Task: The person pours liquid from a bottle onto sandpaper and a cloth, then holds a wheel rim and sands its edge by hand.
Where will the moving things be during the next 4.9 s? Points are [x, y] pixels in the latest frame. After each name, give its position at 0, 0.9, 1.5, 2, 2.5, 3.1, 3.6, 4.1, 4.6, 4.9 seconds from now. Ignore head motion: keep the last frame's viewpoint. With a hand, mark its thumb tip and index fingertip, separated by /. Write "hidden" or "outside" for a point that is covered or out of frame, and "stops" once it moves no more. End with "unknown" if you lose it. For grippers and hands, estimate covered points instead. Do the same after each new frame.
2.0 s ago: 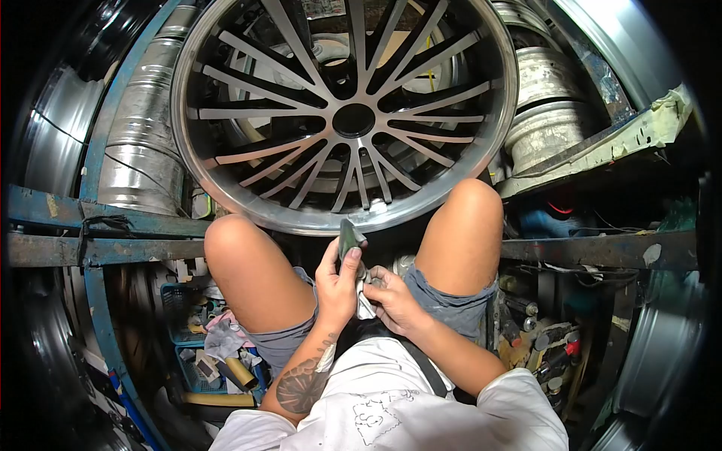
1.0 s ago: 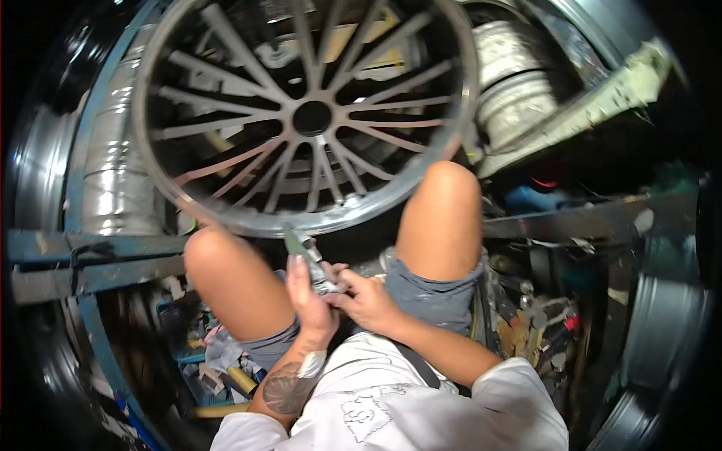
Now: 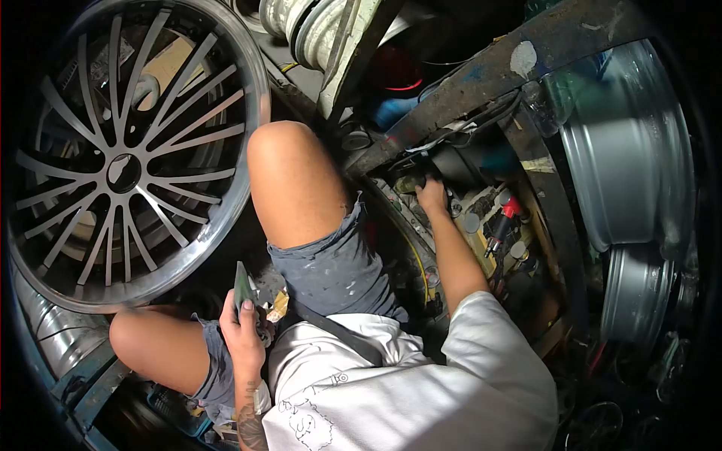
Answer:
folded green sandpaper with cloth: [245, 292] [244, 290] [236, 282] [235, 298] [245, 321] [249, 322] [239, 316] [238, 292] [259, 276] [254, 269]
clear plastic bottle: [411, 183] [392, 192] [401, 193] [285, 307] [298, 323] [301, 325] [392, 217] [422, 177] stops
left hand: [249, 297]/[257, 299] [244, 294]/[253, 290] [239, 287]/[240, 275] [240, 307]/[232, 291] [248, 336]/[237, 317] [252, 333]/[244, 317] [242, 324]/[242, 311] [244, 300]/[235, 285] [266, 282]/[255, 269] [261, 274]/[250, 263]
right hand: [419, 189]/[427, 176] [397, 189]/[408, 175] [383, 206]/[393, 187] [298, 335]/[290, 289] [301, 350]/[303, 313] [291, 349]/[302, 317] [387, 246]/[377, 203] [410, 176]/[422, 173] [416, 177]/[428, 175] [416, 181]/[429, 182]

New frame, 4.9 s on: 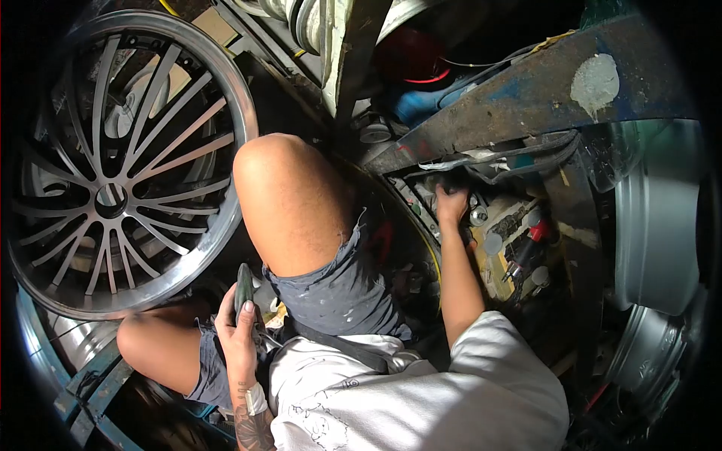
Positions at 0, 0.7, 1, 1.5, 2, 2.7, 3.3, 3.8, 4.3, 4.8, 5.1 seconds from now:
folded green sandpaper with cloth: [245, 293] [249, 291] [251, 292] [256, 312] [245, 337] [240, 341] [250, 341] [242, 344] [242, 340] stops
small green compound block: hidden hidden hidden [315, 274] [242, 330] [236, 327] [244, 332] [244, 337] [236, 325] [231, 309] [233, 320]
left hand: [251, 301]/[243, 283] [254, 300]/[246, 282] [255, 301]/[245, 283] [259, 323]/[258, 304] [247, 346]/[252, 324] [248, 357]/[247, 328] [259, 353]/[253, 323] [252, 355]/[253, 327] [252, 354]/[250, 326] [248, 354]/[244, 325] [249, 349]/[248, 320]
right hand: [439, 184]/[453, 185] [415, 203]/[415, 204] [415, 206]/[420, 205] [320, 292]/[318, 271] [252, 340]/[241, 319] [247, 335]/[232, 316] [252, 341]/[236, 323] [256, 345]/[236, 329] [246, 335]/[230, 315] [239, 318]/[228, 296] [241, 333]/[229, 311]

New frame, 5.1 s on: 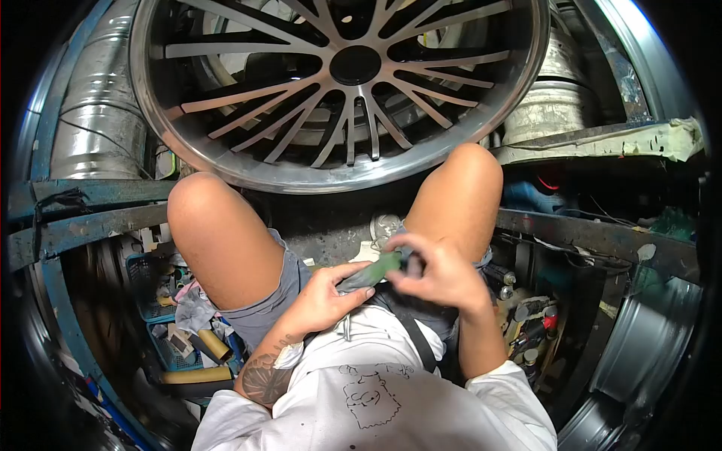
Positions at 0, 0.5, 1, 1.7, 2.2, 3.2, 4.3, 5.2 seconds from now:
folded green sandpaper with cloth: [361, 278] [357, 279] [359, 279] [368, 280] [371, 275] [372, 255] [310, 238] [364, 219]
small green compound block: [390, 260] [379, 271] [385, 272] [398, 263] [500, 257] hidden hidden hidden
left hand: [371, 294]/[373, 268] [372, 292]/[372, 268] [374, 293]/[376, 270] [380, 295]/[383, 273] [376, 294]/[376, 276] [376, 268]/[374, 258] [293, 231]/[317, 230] [365, 253]/[338, 216]
right hand: [393, 276]/[390, 250] [383, 283]/[379, 261] [390, 285]/[385, 261] [403, 275]/[401, 252] [498, 268]/[501, 248] [460, 269]/[456, 264] [327, 308]/[349, 224] [365, 240]/[352, 213]

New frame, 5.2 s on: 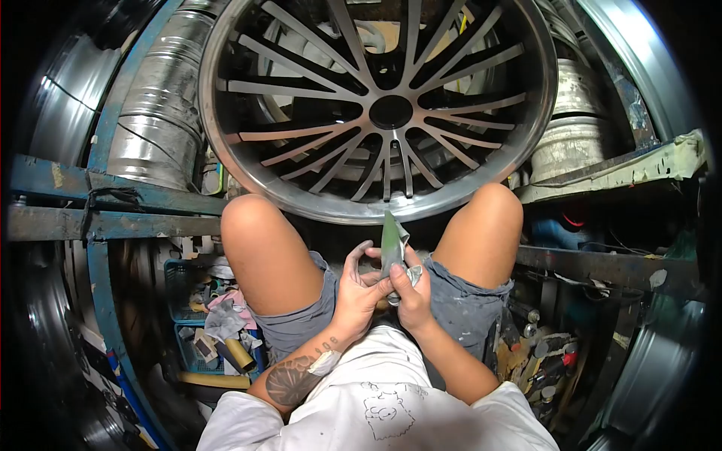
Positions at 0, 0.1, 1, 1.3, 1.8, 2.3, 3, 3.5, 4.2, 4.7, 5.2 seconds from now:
folded green sandpaper with cloth: [394, 248] [393, 241] hidden hidden hidden [411, 236] [415, 199] [411, 172] [419, 170] [412, 171] [418, 163]
black and silver multi-spoke wheel rim: [390, 112] [390, 112] [390, 112] [390, 112] [390, 112] [390, 111] [369, 85] [365, 73] [368, 76] [365, 78] [368, 70]
left hand: [393, 278]/[372, 245] [392, 272]/[370, 246] [222, 140]/[178, 119] [180, 233]/[151, 211] [110, 178]/[105, 155] outside [219, 1]/[210, 13] [202, 20]/[205, 39] [201, 23]/[208, 39] [190, 45]/[195, 46] [196, 32]/[196, 10]
right hand: [393, 266]/[384, 242] [393, 258]/[382, 238] [149, 254]/[131, 234] [158, 263]/[135, 252] [155, 294]/[133, 290] [408, 257]/[410, 214] [423, 208]/[421, 196] [420, 181]/[415, 172] [424, 174]/[431, 169] [420, 182]/[421, 175] [420, 179]/[420, 178]

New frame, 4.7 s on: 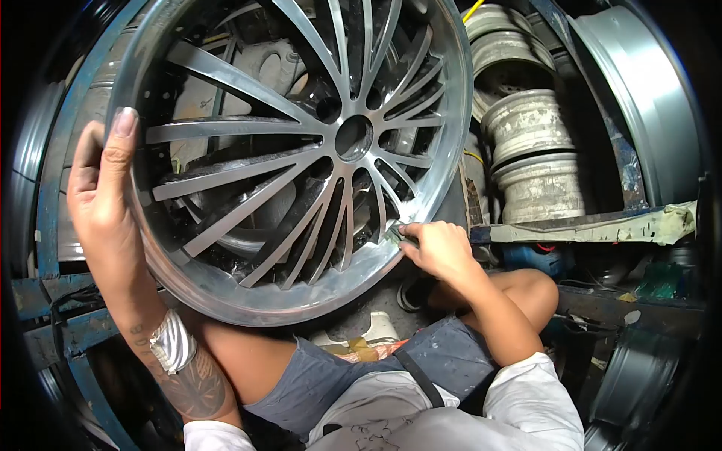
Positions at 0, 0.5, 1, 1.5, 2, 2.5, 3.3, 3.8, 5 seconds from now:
folded green sandpaper with cloth: [398, 232] [403, 222] [401, 221] [404, 224] [406, 222] [410, 218] [401, 220] [401, 223] [409, 220]
black and silver multi-spoke wheel rim: [353, 138] [360, 131] [361, 130] [368, 133] [375, 125] [381, 121] [371, 124] [355, 128] [351, 125]
left hand: [123, 122]/[131, 116] [124, 112]/[125, 60] [130, 112]/[130, 67] [137, 137]/[132, 68] [132, 122]/[158, 71] [160, 109]/[178, 59] [156, 95]/[166, 28] [129, 142]/[126, 68] [130, 169]/[137, 64]
right hand: [408, 245]/[408, 235] [407, 241]/[405, 237] [405, 238]/[403, 232] [411, 228]/[407, 223] [409, 244]/[405, 237] [417, 228]/[415, 226] [411, 233]/[409, 227] [412, 241]/[405, 236] [421, 231]/[418, 226]

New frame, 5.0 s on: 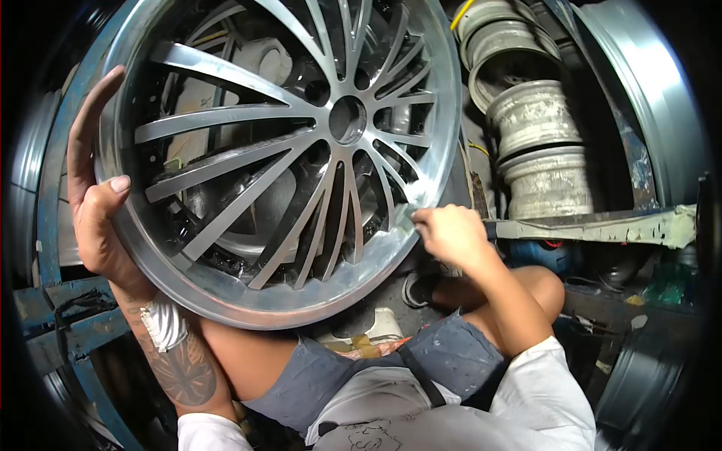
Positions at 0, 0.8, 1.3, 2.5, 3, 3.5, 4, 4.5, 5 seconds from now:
folded green sandpaper with cloth: [411, 216] [403, 235] [405, 224] [404, 221] [399, 225] [405, 222] [403, 227] [410, 219] [410, 218]
black and silver multi-spoke wheel rim: [346, 120] [358, 124] [377, 134] [367, 126] [367, 126] [370, 123] [368, 126] [374, 129] [389, 128]
left hand: [111, 183]/[116, 75] [116, 194]/[121, 99] [111, 197]/[120, 106] [103, 173]/[112, 109] [108, 182]/[126, 124] [106, 168]/[125, 117] [103, 174]/[129, 122] [106, 177]/[130, 123] [135, 144]/[127, 122]
right hand: [423, 228]/[420, 222] [422, 250]/[415, 244] [412, 234]/[407, 227] [413, 235]/[409, 224] [410, 242]/[409, 232] [406, 251]/[403, 237] [412, 242]/[412, 233] [412, 233]/[410, 220] [415, 234]/[411, 219]

